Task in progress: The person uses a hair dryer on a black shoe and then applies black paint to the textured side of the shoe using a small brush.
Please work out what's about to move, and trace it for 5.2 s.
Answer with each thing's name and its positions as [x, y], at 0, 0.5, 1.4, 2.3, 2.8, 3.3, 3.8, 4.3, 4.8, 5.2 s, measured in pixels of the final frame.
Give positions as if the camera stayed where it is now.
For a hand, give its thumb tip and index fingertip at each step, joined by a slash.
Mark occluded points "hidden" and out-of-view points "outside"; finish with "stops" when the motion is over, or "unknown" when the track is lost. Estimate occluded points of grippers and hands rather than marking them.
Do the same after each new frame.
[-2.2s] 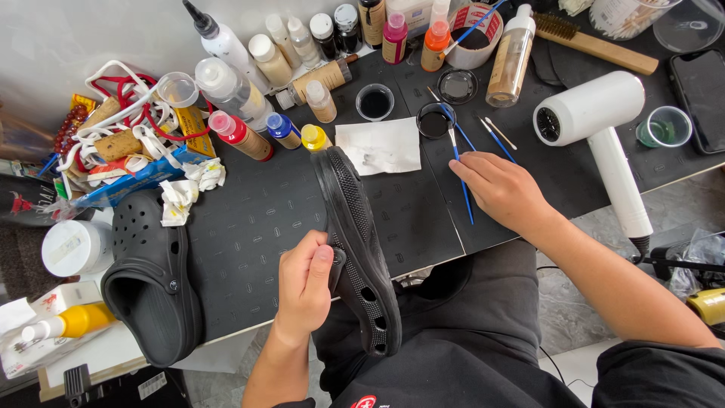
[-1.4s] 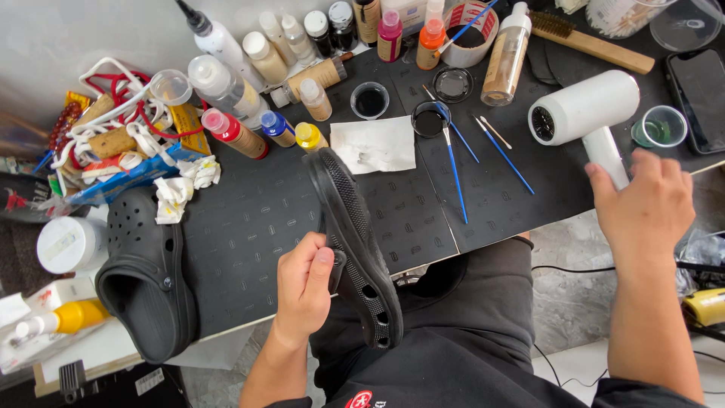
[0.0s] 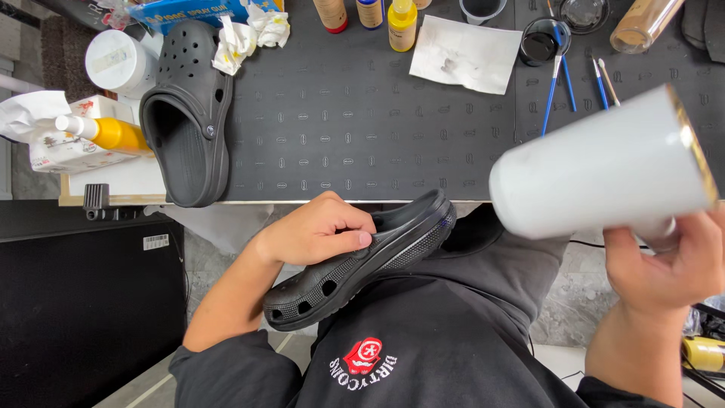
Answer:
black clog shoe: [362, 261] [352, 260] [362, 191] [367, 229] [384, 279] [395, 268] [390, 271] [391, 276] [392, 279] [389, 288]
white hair dryer with gold rim: [606, 167] [594, 185] [559, 220] [604, 231] [495, 253] [500, 271] [487, 290] [544, 270] [551, 276] [495, 308]
left hand: [368, 240]/[362, 245] [365, 236]/[359, 242] [384, 201]/[365, 195] [370, 213]/[370, 212] [396, 250]/[403, 248] [400, 247]/[398, 246] [400, 246]/[413, 248] [402, 254]/[413, 259] [406, 260]/[414, 262] [411, 269]/[402, 268]
right hand: [599, 218]/[643, 205] [595, 217]/[632, 211] [570, 221]/[614, 216] [615, 232]/[649, 203] [528, 253]/[530, 203] [568, 268]/[571, 223] [543, 260]/[556, 225] [579, 290]/[577, 218] [567, 290]/[589, 236] [557, 278]/[563, 254]

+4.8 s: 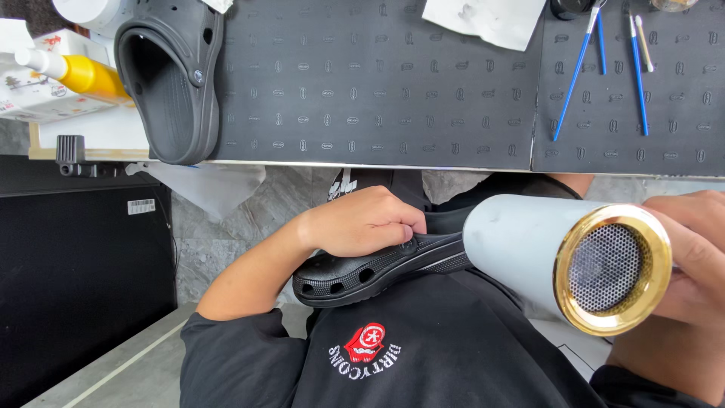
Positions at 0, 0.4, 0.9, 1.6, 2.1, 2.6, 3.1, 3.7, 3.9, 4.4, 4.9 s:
black clog shoe: [391, 255] [388, 264] [391, 269] [394, 248] [401, 247] [407, 249] [404, 249] [413, 254] [413, 255] [399, 265] [395, 266]
white hair dryer with gold rim: [563, 257] [502, 287] [526, 250] [594, 208] [599, 190] [627, 179] [620, 213] [627, 278] [651, 278] [596, 267] [537, 273]
left hand: [407, 235]/[415, 238] [411, 245]/[402, 244] [418, 245]/[403, 243] [411, 227]/[403, 226] [415, 227]/[404, 227] [409, 233]/[401, 235] [407, 234]/[399, 239] [407, 245]/[401, 246] [407, 248]/[401, 248] [429, 245]/[418, 244] [429, 231]/[423, 239]
right hand: [577, 271]/[610, 216] [571, 259]/[584, 234] [572, 246]/[608, 224] [629, 225]/[656, 226] [633, 195]/[668, 193] [640, 192]/[681, 173] [645, 212]/[692, 185] [632, 247]/[680, 217] [625, 253]/[672, 219] [618, 270]/[643, 220] [573, 283]/[589, 216]

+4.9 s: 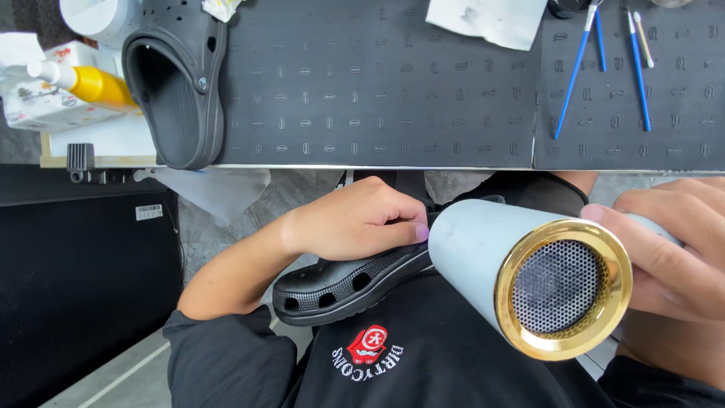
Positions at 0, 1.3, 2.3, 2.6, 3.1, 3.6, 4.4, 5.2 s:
black clog shoe: [387, 267] [395, 225] [402, 229] [400, 225] [398, 227] [399, 226] [405, 223] [393, 224]
white hair dryer with gold rim: [527, 272] [579, 246] [620, 137] [580, 173] [555, 185] [574, 177] [612, 136] [597, 124]
left hand: [419, 233]/[415, 240] [421, 198]/[409, 203] [416, 195]/[411, 206] [413, 190]/[407, 202] [422, 193]/[388, 209] [427, 195]/[385, 207] [427, 201]/[398, 204] [418, 189]/[399, 199]
right hand: [563, 281]/[575, 215] [575, 226]/[607, 177] [655, 158]/[710, 131] [643, 155]/[692, 138] [634, 168]/[676, 151] [627, 167]/[684, 154] [644, 161]/[699, 137] [628, 158]/[670, 145]

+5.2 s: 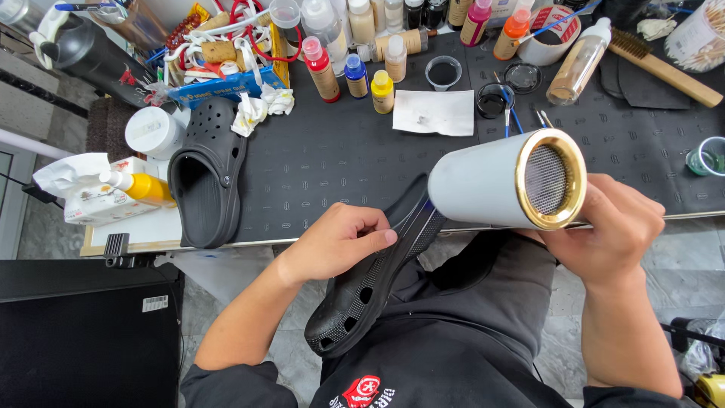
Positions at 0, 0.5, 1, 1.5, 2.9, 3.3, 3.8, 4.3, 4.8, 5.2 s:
white hair dryer with gold rim: [506, 181] [524, 164] [514, 171] [433, 268] [474, 223] [512, 161] [480, 205] [456, 244] [457, 270] [483, 229]
left hand: [394, 236]/[381, 247] [392, 238]/[375, 250] [394, 243]/[376, 256] [386, 236]/[396, 244] [378, 231]/[376, 243] [379, 240]/[372, 249] [382, 237]/[378, 248] [384, 237]/[387, 247] [386, 238]/[394, 245] [388, 231]/[398, 239]
right hand: [533, 202]/[552, 189] [543, 187]/[574, 163] [537, 199]/[561, 165] [480, 235]/[478, 207] [510, 196]/[523, 180] [547, 168]/[562, 136] [508, 190]/[525, 161] [487, 207]/[499, 186] [491, 224]/[503, 200] [506, 206]/[524, 183]

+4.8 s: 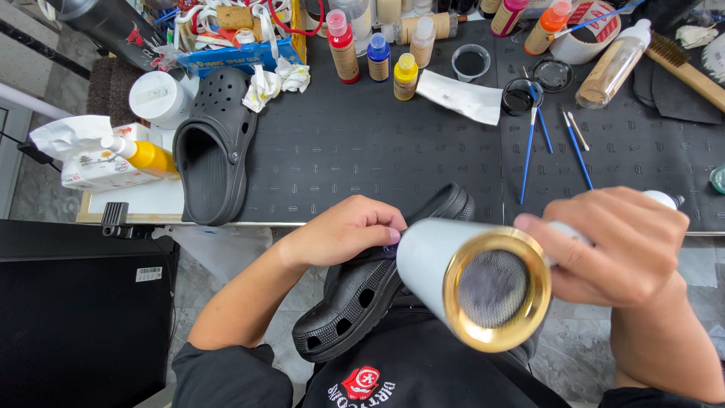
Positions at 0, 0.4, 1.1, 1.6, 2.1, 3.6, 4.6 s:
black clog shoe: [381, 272] [382, 263] [389, 246] [408, 222] [413, 236] [377, 275] [378, 284]
white hair dryer with gold rim: [472, 278] [502, 236] [529, 195] [582, 170] [538, 178] [530, 231] [471, 288]
left hand: [395, 236]/[402, 244] [397, 229]/[406, 238] [390, 219]/[394, 224] [406, 256]/[403, 241] [413, 275]/[409, 259] [374, 253]/[385, 254] [401, 253]/[416, 253]
right hand: [512, 232]/[529, 210] [529, 215]/[552, 193] [561, 191]/[591, 177] [581, 182]/[623, 157] [542, 194]/[594, 140] [547, 240]/[571, 191] [498, 269]/[506, 233]

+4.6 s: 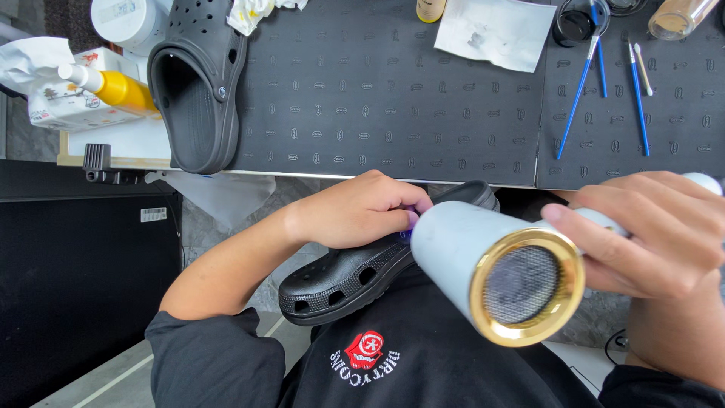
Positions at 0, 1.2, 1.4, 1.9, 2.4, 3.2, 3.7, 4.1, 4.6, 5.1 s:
black clog shoe: [387, 254] [400, 245] [401, 248] [399, 251] [398, 253] [399, 250] [416, 235] [417, 234] [425, 232] [426, 231]
white hair dryer with gold rim: [496, 269] [576, 283] [611, 251] [598, 233] [585, 235] [595, 288] [617, 264] [580, 308] [618, 241] [615, 214]
left hand: [416, 221]/[434, 220] [421, 215]/[437, 209] [420, 218]/[436, 216] [420, 223]/[439, 220] [423, 226]/[442, 223] [412, 228]/[434, 228] [403, 230]/[439, 221] [405, 230]/[443, 216] [414, 240]/[444, 225] [411, 238]/[446, 222]
right hand: [531, 248]/[550, 209] [627, 236]/[640, 229] [660, 225]/[672, 219] [624, 229]/[647, 214] [619, 223]/[636, 212] [604, 240]/[614, 241] [611, 251]/[619, 251] [611, 251]/[620, 250] [630, 226]/[642, 220] [616, 211]/[631, 202]

